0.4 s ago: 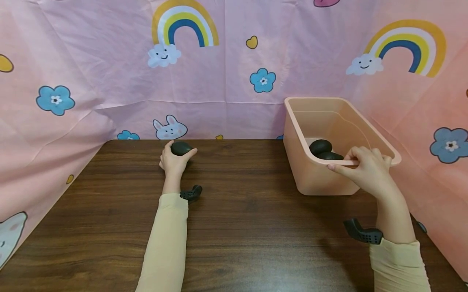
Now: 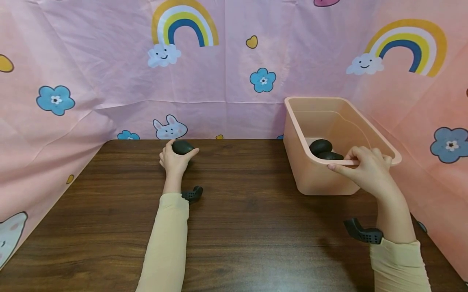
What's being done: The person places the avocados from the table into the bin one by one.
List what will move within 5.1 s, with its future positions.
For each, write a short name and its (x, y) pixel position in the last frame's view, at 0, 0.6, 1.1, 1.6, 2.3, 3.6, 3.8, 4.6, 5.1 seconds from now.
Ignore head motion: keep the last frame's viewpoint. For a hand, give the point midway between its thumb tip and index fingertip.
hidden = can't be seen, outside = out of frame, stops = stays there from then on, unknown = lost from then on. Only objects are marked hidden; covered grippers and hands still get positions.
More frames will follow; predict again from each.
dark green avocado: (183, 148) (183, 146) (184, 143) (186, 139) (190, 135) (198, 129) (202, 129) (214, 126) (227, 129)
left hand: (179, 143) (180, 142) (180, 139) (183, 135) (187, 130) (197, 125) (200, 124) (213, 122) (226, 125)

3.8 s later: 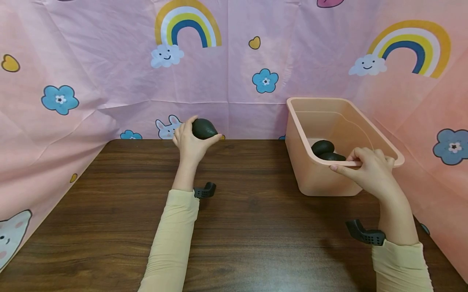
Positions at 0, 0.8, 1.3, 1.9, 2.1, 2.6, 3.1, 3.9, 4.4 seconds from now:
dark green avocado: (204, 129) (216, 126) (229, 129) (248, 134) (254, 134) (277, 133) (290, 134) (306, 133) (311, 130)
left hand: (202, 125) (216, 123) (228, 126) (249, 131) (256, 131) (277, 131) (291, 132) (307, 132) (312, 130)

